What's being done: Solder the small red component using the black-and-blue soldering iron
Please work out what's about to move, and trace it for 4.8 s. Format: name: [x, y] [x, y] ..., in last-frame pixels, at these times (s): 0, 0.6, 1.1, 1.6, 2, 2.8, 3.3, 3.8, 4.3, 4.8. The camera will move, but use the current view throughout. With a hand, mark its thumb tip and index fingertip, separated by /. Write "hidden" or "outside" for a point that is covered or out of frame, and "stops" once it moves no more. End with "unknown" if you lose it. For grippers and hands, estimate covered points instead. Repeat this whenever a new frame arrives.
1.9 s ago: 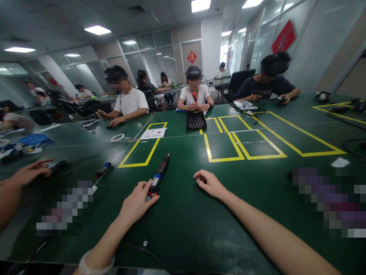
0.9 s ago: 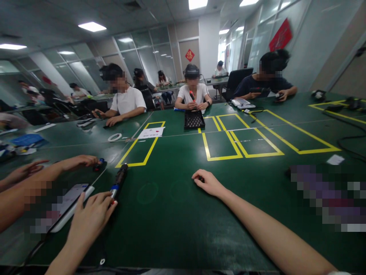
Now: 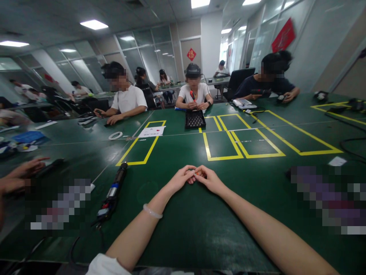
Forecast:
black-and-blue soldering iron: [113, 190] [113, 190] [113, 190] [113, 190] [114, 190] [180, 166] [189, 163] [190, 161] [175, 167] [125, 184]
small red component: [194, 174] [195, 174] [196, 174] [194, 176] [193, 177] [196, 174] [195, 175] [195, 174] [172, 186] [122, 202]
left hand: [196, 172]/[197, 171] [196, 177]/[195, 173] [193, 182]/[192, 169] [119, 205]/[109, 187] [113, 214]/[113, 197] [181, 191]/[179, 174] [193, 185]/[189, 170] [197, 177]/[190, 167] [174, 187]/[170, 173] [123, 202]/[121, 189]

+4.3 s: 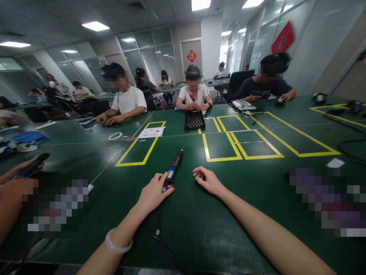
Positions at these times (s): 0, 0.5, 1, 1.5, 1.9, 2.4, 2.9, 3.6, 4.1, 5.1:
black-and-blue soldering iron: [173, 168] [124, 185] [118, 184] stops
small red component: [170, 186] [120, 203] [117, 201] [137, 188] [192, 176] [194, 174] [194, 175] [195, 177] [195, 178] [192, 180]
left hand: [173, 188]/[169, 174] [122, 203]/[120, 190] [119, 204]/[114, 201] [138, 193]/[138, 190] [191, 175]/[193, 172] [194, 172]/[195, 175] [194, 174]/[194, 179] [195, 175]/[195, 180] [196, 180]/[194, 178] [110, 218]/[100, 196]

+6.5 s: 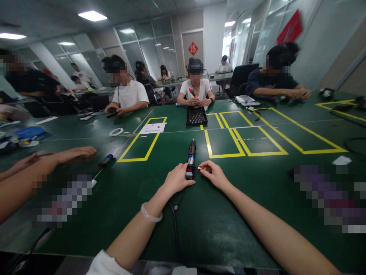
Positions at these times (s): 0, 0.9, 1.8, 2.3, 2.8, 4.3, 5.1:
black-and-blue soldering iron: [191, 160] [194, 159] [171, 166] [132, 177] [123, 179] stops
small red component: [199, 169] [199, 173] [165, 183] [127, 193] [120, 195] [198, 171] [196, 175]
left hand: [194, 182]/[190, 166] [199, 179]/[192, 166] [168, 184]/[162, 175] [129, 193]/[123, 186] [122, 194]/[118, 186] [200, 169]/[200, 169] [196, 176]/[196, 175]
right hand: [201, 170]/[200, 168] [201, 172]/[198, 171] [202, 174]/[197, 170] [201, 175]/[197, 173] stops

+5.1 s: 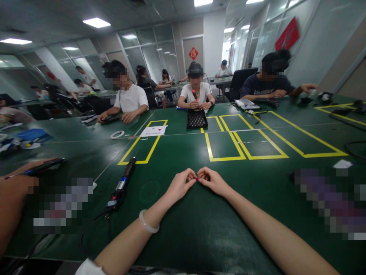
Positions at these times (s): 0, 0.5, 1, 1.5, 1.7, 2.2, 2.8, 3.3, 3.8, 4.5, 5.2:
black-and-blue soldering iron: [121, 184] [121, 184] [122, 184] [144, 172] [163, 169] [190, 163] [192, 163] [192, 162] [186, 165] [128, 180] [125, 180]
small red component: [197, 179] [196, 181] [196, 180] [196, 180] [197, 179] [200, 174] [197, 176] [197, 176] [184, 181] [125, 196] [123, 192]
left hand: [197, 180]/[197, 178] [156, 186]/[156, 175] [117, 208]/[115, 191] [148, 194]/[142, 182] [167, 189]/[160, 176] [198, 185]/[189, 171] [197, 184]/[190, 170] [198, 180]/[190, 170] [186, 182]/[181, 170] [128, 196]/[121, 185] [127, 195]/[125, 193]

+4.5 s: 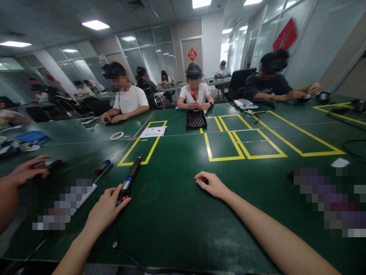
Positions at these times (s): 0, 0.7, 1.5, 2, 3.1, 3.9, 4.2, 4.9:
black-and-blue soldering iron: [129, 181] [125, 180] [123, 185] [123, 185] [123, 185] [124, 183] [127, 182] [169, 171]
small red component: [125, 197] [123, 193] [199, 175] [199, 175] [197, 177] stops
left hand: [128, 197]/[122, 186] [127, 195]/[125, 194] [200, 175]/[202, 170] [199, 176]/[199, 176] [185, 192]/[188, 172] [124, 207]/[118, 191] [132, 202]/[125, 190] [173, 194]/[169, 179]
right hand: [199, 182]/[195, 181] [199, 183]/[195, 182] [199, 178]/[197, 176] [200, 175]/[199, 175] [200, 180]/[199, 177] stops

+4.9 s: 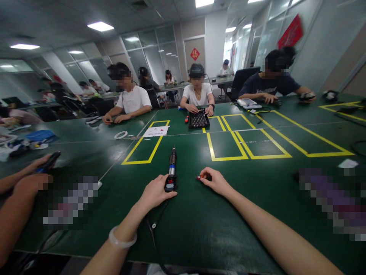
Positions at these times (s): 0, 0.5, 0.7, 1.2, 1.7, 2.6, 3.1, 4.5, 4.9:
black-and-blue soldering iron: [172, 170] [191, 164] [191, 164] [191, 164] [190, 163] [141, 172] [133, 171] [132, 175] [132, 175]
small red component: [199, 177] [201, 175] [199, 174] [196, 175] [191, 177] [138, 187] hidden [202, 173] [201, 174]
left hand: [176, 193]/[172, 178] [197, 186]/[191, 171] [196, 186]/[190, 171] [197, 186]/[191, 169] [194, 179]/[188, 169] [140, 187]/[134, 176] [133, 187]/[130, 184] [202, 174]/[201, 172] [202, 176]/[200, 173]
right hand: [202, 180]/[201, 178] [203, 177]/[202, 175] [202, 177]/[200, 175] [200, 179]/[196, 175] [200, 184]/[193, 176] [200, 184]/[195, 180] [199, 184]/[195, 181] [203, 172]/[203, 173] [202, 175]/[201, 173]

